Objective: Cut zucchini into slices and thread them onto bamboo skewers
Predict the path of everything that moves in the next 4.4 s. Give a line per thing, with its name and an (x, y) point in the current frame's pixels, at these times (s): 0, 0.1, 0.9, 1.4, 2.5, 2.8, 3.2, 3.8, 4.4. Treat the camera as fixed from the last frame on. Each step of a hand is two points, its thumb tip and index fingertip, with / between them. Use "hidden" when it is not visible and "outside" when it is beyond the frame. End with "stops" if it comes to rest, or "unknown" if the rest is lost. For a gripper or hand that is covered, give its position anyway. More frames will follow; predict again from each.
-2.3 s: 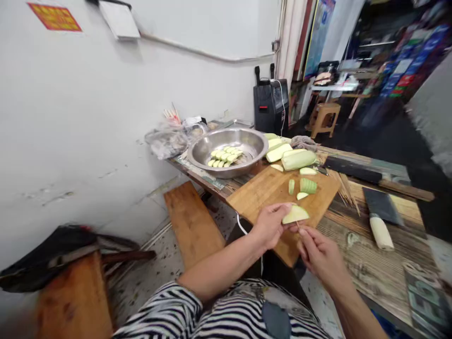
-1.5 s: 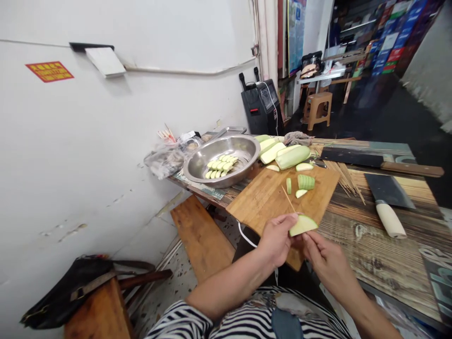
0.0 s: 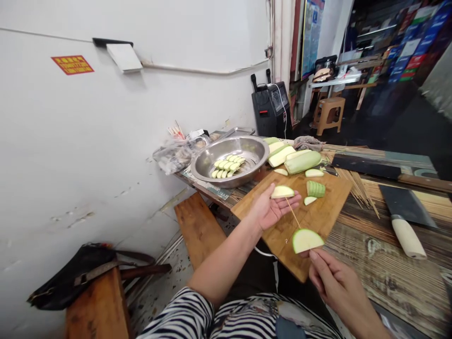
left hand: (274, 184)/(292, 190) (275, 186)/(292, 191) (275, 190)/(290, 192) (276, 188)/(285, 191) (277, 189)/(284, 190) (278, 188)/(285, 189) (280, 187)/(283, 188) (280, 188)/(284, 191) (283, 190)/(288, 191)

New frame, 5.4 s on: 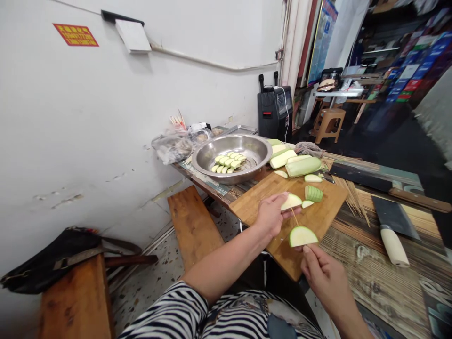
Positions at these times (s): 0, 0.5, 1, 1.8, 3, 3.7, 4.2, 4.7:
bamboo skewer: (297, 223) (296, 223) (297, 220) (300, 221) (296, 222) (347, 221) (345, 225) (338, 225)
half-moon zucchini slice: (303, 236) (301, 236) (302, 232) (300, 220) (303, 238) (349, 241) (349, 243) (343, 244)
half-moon zucchini slice: (291, 202) (292, 204) (297, 212) (297, 203) (293, 208) (347, 222) (346, 225) (338, 226)
left hand: (287, 194)/(291, 196) (289, 197)/(294, 198) (294, 203)/(299, 207) (302, 207)/(305, 209) (292, 195)/(300, 201) (309, 202)/(309, 187) (312, 200)/(315, 185) unknown
right hand: (303, 248)/(295, 256) (301, 247)/(295, 254) (301, 243)/(298, 256) (304, 247)/(294, 249) (306, 253)/(297, 254) (347, 254)/(335, 252) (348, 256)/(337, 253) (344, 257)/(332, 254)

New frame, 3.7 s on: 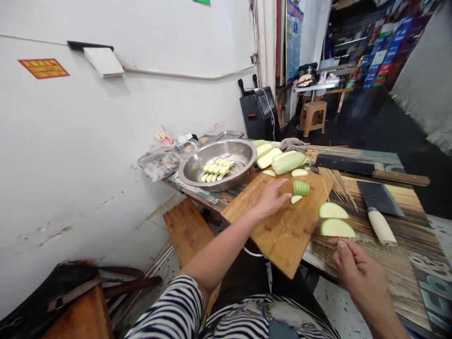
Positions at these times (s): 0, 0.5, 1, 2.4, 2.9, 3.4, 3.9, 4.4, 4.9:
bamboo skewer: (332, 210) (332, 214) (325, 214) (288, 229) stops
half-moon zucchini slice: (337, 229) (337, 231) (332, 233) (299, 250) stops
half-moon zucchini slice: (333, 211) (333, 214) (326, 215) (290, 231) stops
half-moon zucchini slice: (295, 187) (295, 187) hidden (262, 191) (262, 191) (262, 192) stops
left hand: (294, 197)/(293, 182) (300, 194)/(301, 179) unknown
right hand: (335, 243)/(327, 242) (338, 244)/(328, 243) (333, 246)/(324, 245) (301, 273)/(296, 271) (302, 272)/(296, 270) (302, 273)/(295, 271) (303, 274)/(296, 272) (302, 270)/(294, 272) (301, 271)/(294, 273)

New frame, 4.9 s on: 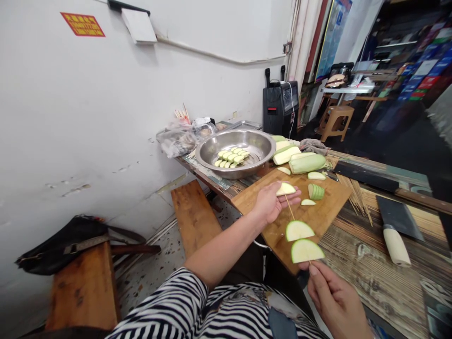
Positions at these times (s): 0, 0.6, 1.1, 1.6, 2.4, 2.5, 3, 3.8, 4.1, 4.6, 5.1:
half-moon zucchini slice: (285, 189) (290, 191) (294, 194) (289, 195) (285, 193) (286, 192) (286, 193) (290, 194) stops
left hand: (281, 183)/(290, 184) (287, 184)/(295, 186) (290, 187)/(299, 188) (285, 187)/(292, 188) (281, 185)/(288, 186) (281, 185)/(288, 186) (281, 185)/(289, 187) (285, 186)/(292, 189) (289, 188)/(295, 191) (287, 186)/(297, 189) (286, 186)/(294, 186)
right hand: (307, 270)/(297, 270) (306, 266)/(297, 269) (307, 262)/(298, 265) (305, 269)/(297, 267) (308, 282)/(299, 274) (308, 281)/(300, 273) (307, 281)/(299, 274) (304, 270)/(297, 267) (305, 270)/(297, 266) (304, 266)/(294, 267) (310, 267)/(306, 259)

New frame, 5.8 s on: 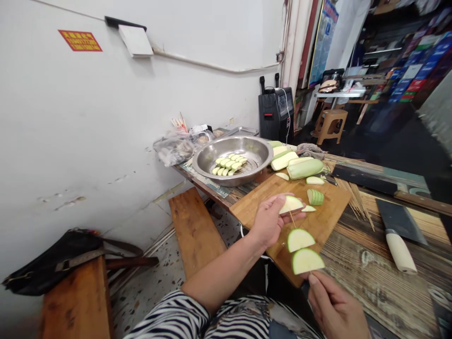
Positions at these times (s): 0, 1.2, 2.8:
bamboo skewer: (299, 238) (298, 239) (351, 242)
half-moon zucchini slice: (307, 261) (305, 263) (357, 261)
half-moon zucchini slice: (300, 240) (298, 241) (350, 241)
half-moon zucchini slice: (291, 204) (292, 208) (348, 223)
left hand: (287, 195)/(294, 196) (289, 197)/(295, 201) (316, 206)/(316, 188)
right hand: (307, 277)/(300, 280) (306, 286)/(299, 275) (356, 280)/(348, 275)

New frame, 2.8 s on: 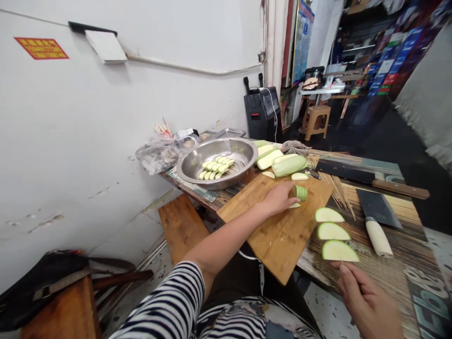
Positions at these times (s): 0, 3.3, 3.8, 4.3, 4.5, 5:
bamboo skewer: (333, 234) hidden hidden (289, 241) (287, 241) (283, 237)
half-moon zucchini slice: (340, 251) hidden hidden (300, 265) (298, 264) (293, 258)
half-moon zucchini slice: (333, 233) hidden hidden (290, 242) (289, 241) (284, 236)
half-moon zucchini slice: (329, 216) hidden hidden (283, 223) (282, 223) (278, 219)
half-moon zucchini slice: (297, 192) (267, 197) stops
left hand: (300, 201)/(299, 184) (260, 190)/(274, 191) (261, 190)/(275, 191) (264, 191)/(276, 192) (265, 191)/(276, 192) (265, 191)/(273, 193)

